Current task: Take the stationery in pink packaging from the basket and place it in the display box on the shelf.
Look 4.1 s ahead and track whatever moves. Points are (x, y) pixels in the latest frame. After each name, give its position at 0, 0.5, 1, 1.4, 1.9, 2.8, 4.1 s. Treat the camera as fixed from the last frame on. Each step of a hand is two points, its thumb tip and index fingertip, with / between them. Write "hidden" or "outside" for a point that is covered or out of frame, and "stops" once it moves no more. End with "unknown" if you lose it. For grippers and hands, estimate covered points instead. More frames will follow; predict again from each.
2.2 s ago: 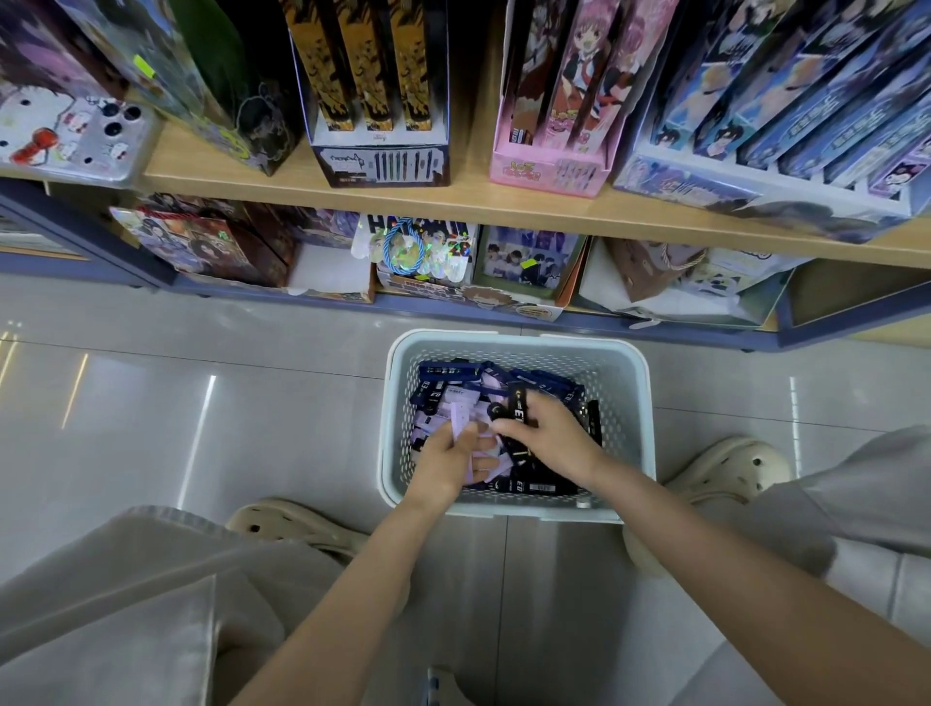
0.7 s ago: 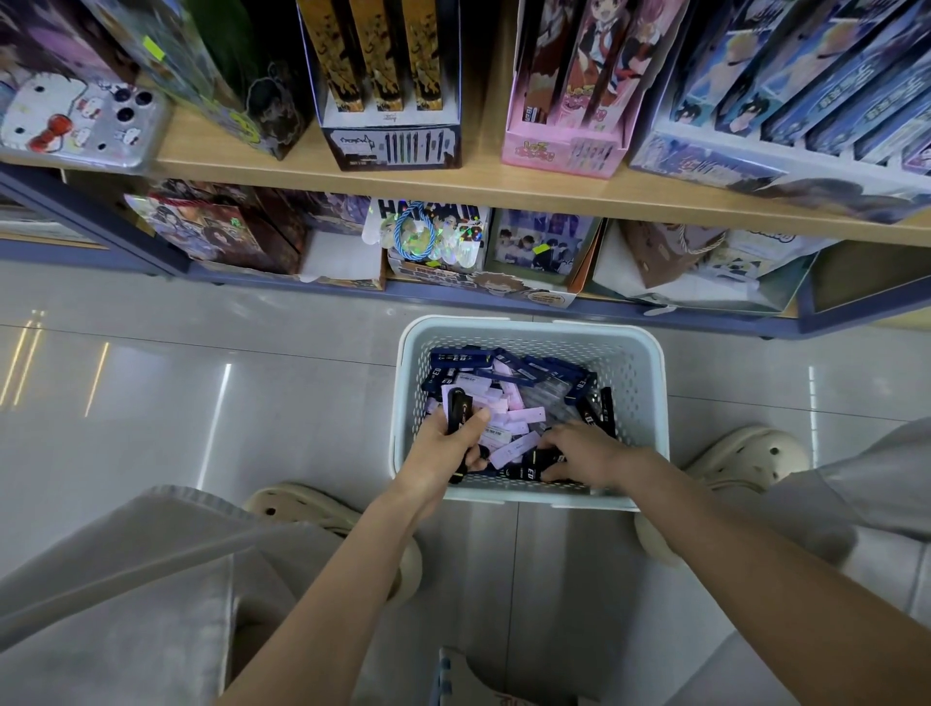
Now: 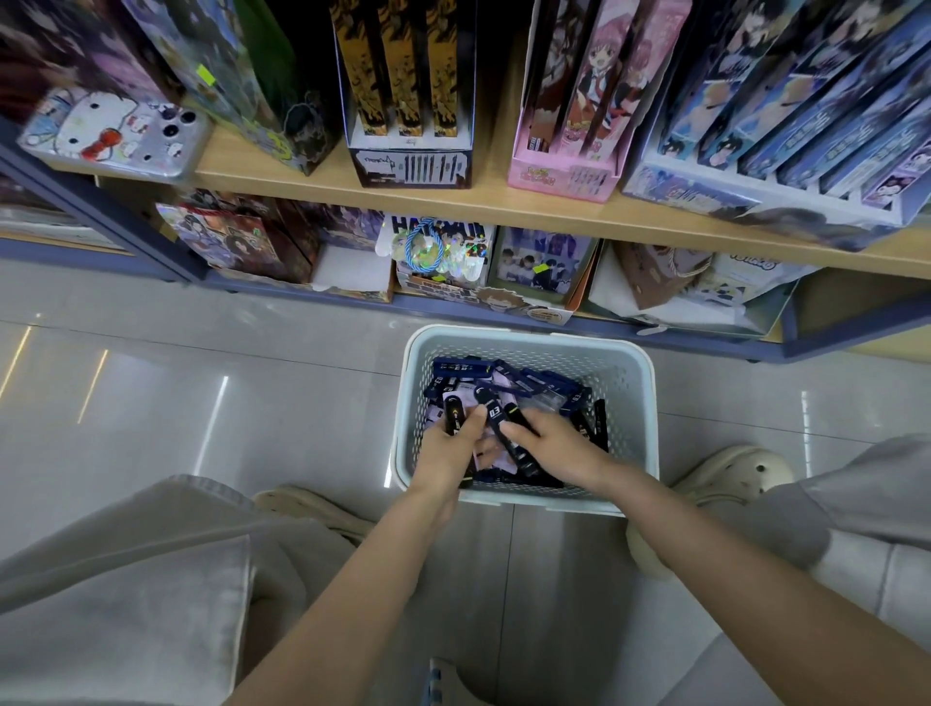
black lead case: (521, 425) (511, 385) (479, 247) hidden hidden hidden hidden
black lead case: (502, 429) (439, 369) (291, 237) (169, 133) (162, 119) (178, 169) (201, 203)
black lead case: (455, 422) (395, 371) (197, 184) (49, 70) (34, 31) (49, 62) (99, 98)
left hand: (485, 409)/(492, 421) (427, 345)/(450, 350) (243, 132)/(273, 154) outside/(143, 15) outside outside/(150, 30) (164, 34)/(192, 81)
right hand: (497, 422)/(495, 427) (486, 378)/(475, 376) (414, 212)/(429, 247) unknown

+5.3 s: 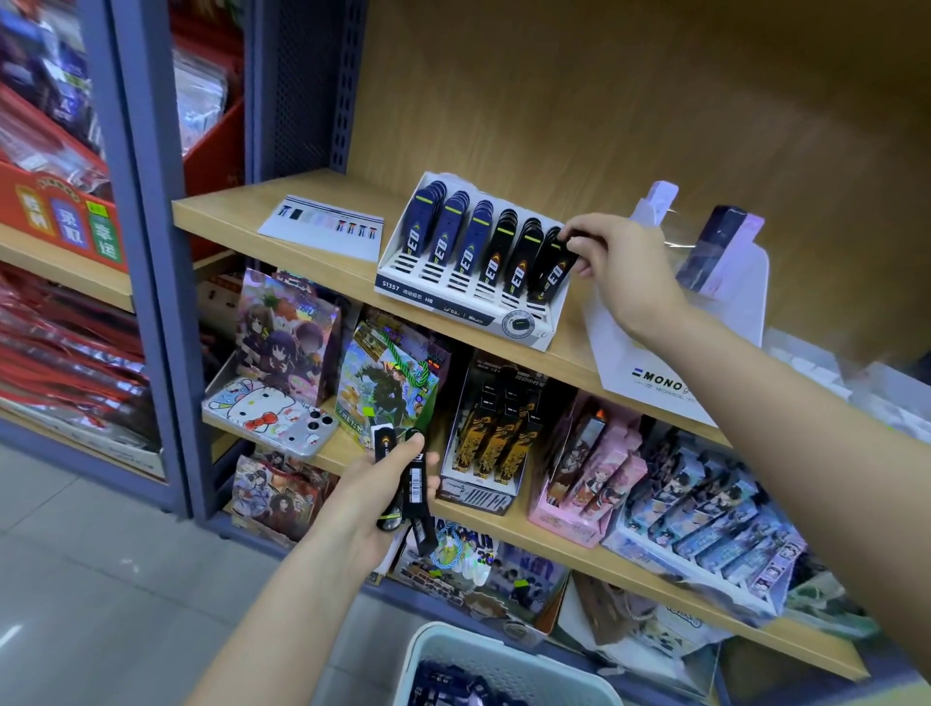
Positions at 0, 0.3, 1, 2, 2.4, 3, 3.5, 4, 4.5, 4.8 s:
black lead case: hidden hidden hidden (465, 442) (545, 264) (525, 265) stops
black lead case: (420, 509) (417, 513) (418, 525) (405, 520) (399, 518) (399, 502) (401, 496) (414, 485) (435, 450) (466, 502)
black lead case: (386, 459) (381, 458) (397, 454) (415, 452) (372, 445) (357, 451) (355, 456) (354, 452) (377, 441) (407, 446)
left hand: (428, 436)/(432, 446) (423, 440)/(424, 447) (447, 433)/(438, 454) (466, 451)/(431, 475) (403, 432)/(406, 460) (401, 433)/(397, 439) (396, 429)/(399, 449) (396, 427)/(388, 449) (422, 433)/(422, 425) (448, 448)/(450, 440)
right hand: (583, 239)/(555, 243) (562, 247)/(556, 239) (504, 364)/(494, 354) (469, 407)/(458, 409) (578, 242)/(570, 237) (539, 243)/(525, 250) (529, 248)/(535, 242) (500, 332)/(490, 325) (441, 452)/(439, 478) (445, 507)/(458, 495)

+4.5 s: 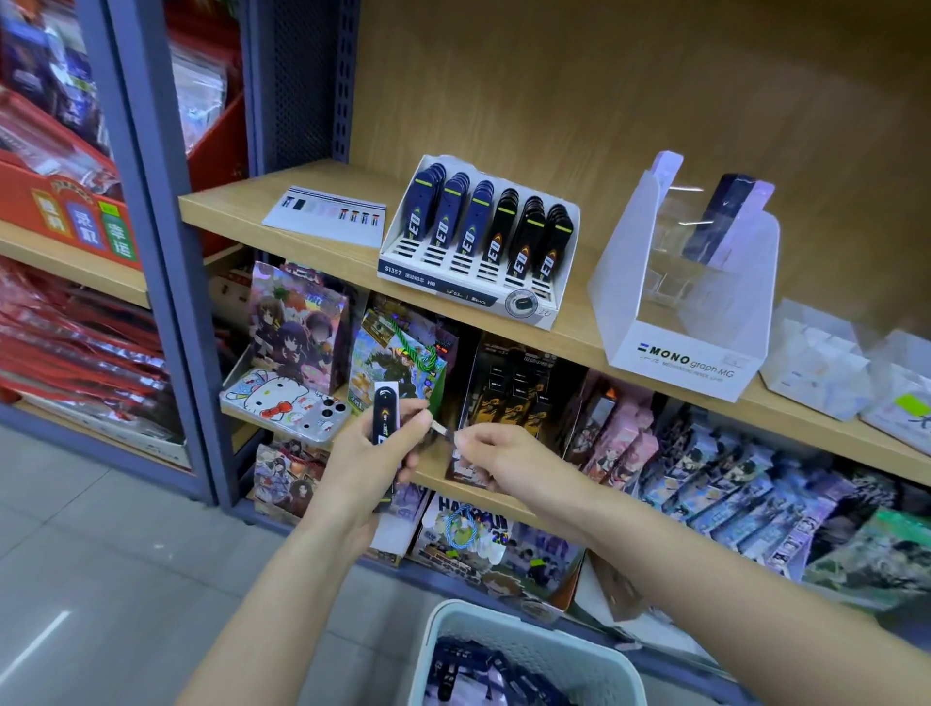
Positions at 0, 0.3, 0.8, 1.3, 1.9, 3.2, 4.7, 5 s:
pale pink-lilac lead case: hidden hidden (411, 397) (420, 393) (416, 396) (468, 412) (734, 140) (681, 175)
black lead case: (441, 429) (473, 480) (590, 250) (567, 252) (556, 256) stops
black lead case: hidden hidden hidden hidden hidden hidden (571, 317) (553, 322)
black lead case: (386, 424) (414, 427) (389, 413) (392, 409) (390, 408) (398, 428) hidden (533, 304)
left hand: (429, 415)/(429, 406) (455, 428)/(457, 420) (416, 405)/(414, 413) (421, 396)/(423, 423) (419, 406)/(420, 416) (429, 409)/(447, 425) (587, 312)/(580, 329) (568, 315)/(562, 330)
right hand: (448, 432)/(446, 457) (454, 485)/(466, 474) (601, 232)/(597, 230) (581, 226)/(563, 232) (567, 225)/(568, 220) (482, 395)/(485, 400) (756, 131)/(763, 122) (686, 175)/(678, 162)

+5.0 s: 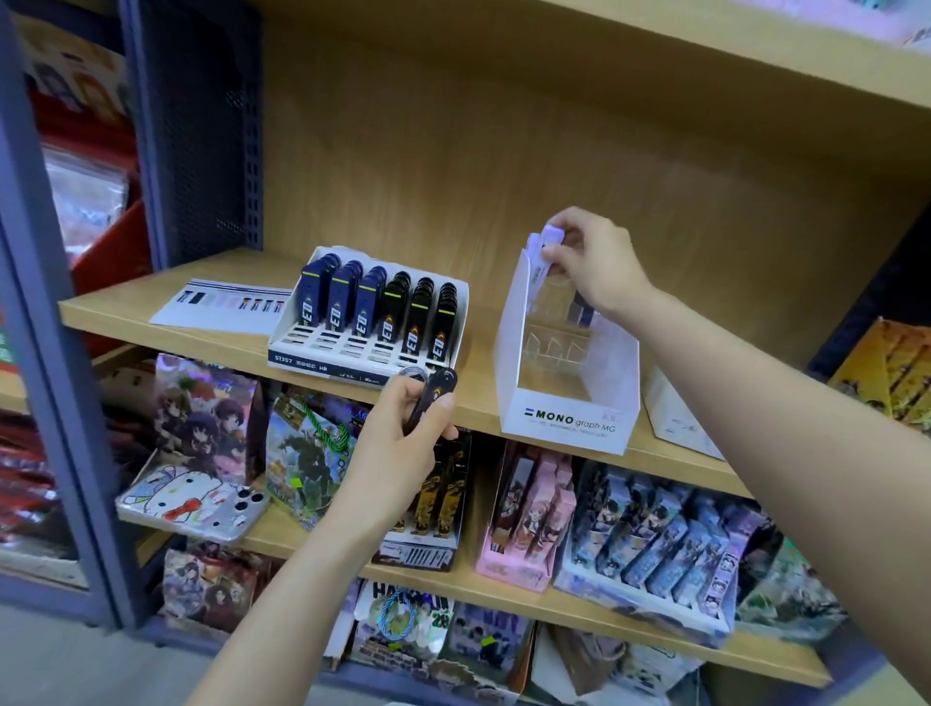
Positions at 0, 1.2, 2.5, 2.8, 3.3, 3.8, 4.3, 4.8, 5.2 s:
black lead case: (432, 400) (419, 444) (393, 300) (396, 309) (390, 318) (388, 324) (382, 318) (382, 318) hidden
black lead case: (412, 384) (407, 415) (336, 424) (325, 427) (325, 431) (325, 434) (339, 445) (439, 321) (402, 321)
left hand: (446, 392)/(441, 407) (395, 412)/(421, 444) (288, 419)/(296, 450) (275, 422)/(286, 450) (276, 425)/(289, 450) (279, 428)/(289, 451) (323, 449)/(318, 430) (313, 382)/(320, 365) (329, 374)/(337, 345)
right hand: (552, 254)/(542, 243) (436, 389)/(432, 400) (392, 291)/(402, 281) (401, 284)/(392, 279) (385, 296)/(390, 283) (383, 294)/(385, 290) (328, 409)/(322, 420) (442, 294)/(437, 291) (395, 290)/(390, 283)

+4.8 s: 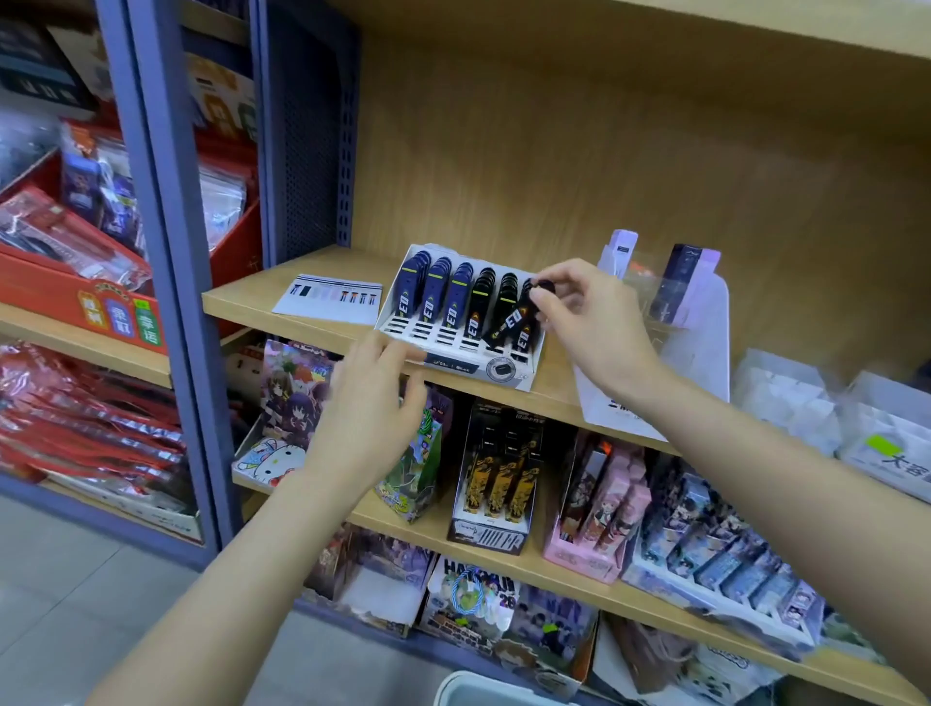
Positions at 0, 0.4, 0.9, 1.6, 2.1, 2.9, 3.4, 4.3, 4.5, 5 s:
black lead case: (518, 314) (481, 313) stops
black lead case with barcode: hidden hidden hidden outside outside (458, 689) outside outside outside outside
left hand: (417, 367)/(421, 353) (426, 361)/(432, 335) (428, 364)/(432, 334) (430, 677)/(436, 667) outside (459, 680)/(478, 699) (430, 700)/(446, 705) outside outside (428, 704)/outside
right hand: (535, 289)/(530, 286) (488, 285)/(481, 278) (478, 292)/(473, 278) (541, 697)/(527, 683) outside outside outside outside outside outside

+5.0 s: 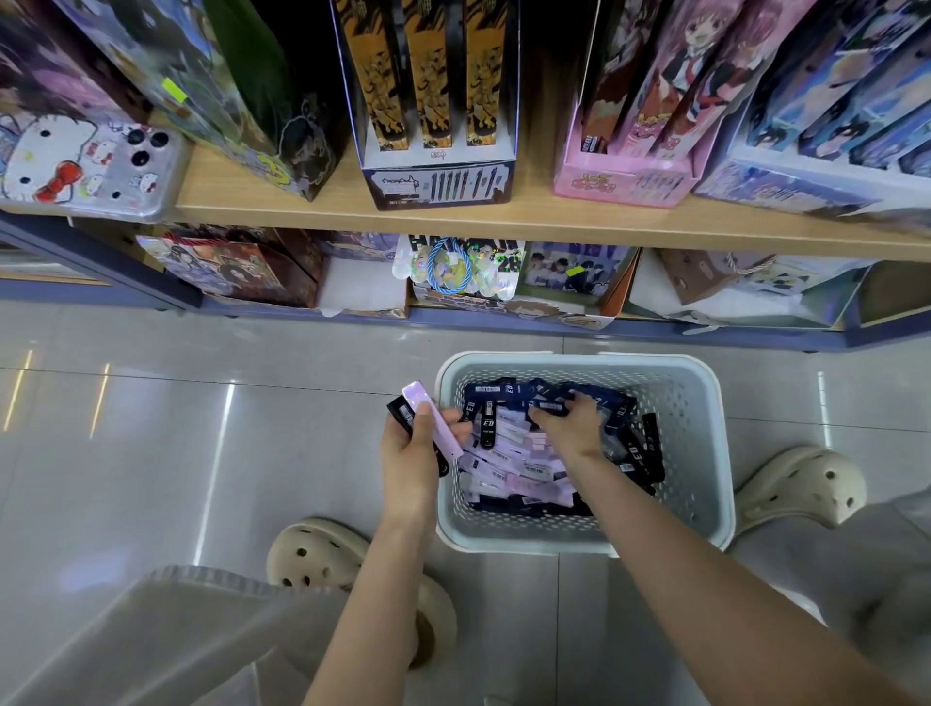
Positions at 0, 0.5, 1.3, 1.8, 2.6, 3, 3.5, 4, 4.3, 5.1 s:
black lead case with barcode: (412, 428) (419, 430) (424, 434) (419, 426) (412, 431) (294, 367) hidden hidden hidden hidden
pink lead case: (432, 419) (442, 424) (439, 417) (431, 400) (427, 383) (356, 251) outside outside outside outside
navy blue lead case: (553, 408) (554, 412) (463, 435) (455, 419) (461, 416) (426, 307) (52, 143) outside outside outside
navy blue lead case: hidden (501, 399) (501, 399) (498, 403) (543, 409) (731, 300) hidden hidden hidden hidden
left hand: (422, 400)/(439, 406) (431, 405)/(446, 407) (464, 421)/(462, 409) (453, 411)/(454, 396) (460, 394)/(459, 391) (405, 280)/(409, 236) outside outside outside outside
right hand: (526, 408)/(568, 395) (543, 412)/(548, 394) (493, 427)/(482, 405) (509, 417)/(517, 401) (549, 412)/(547, 391) (749, 292)/(792, 258) unknown

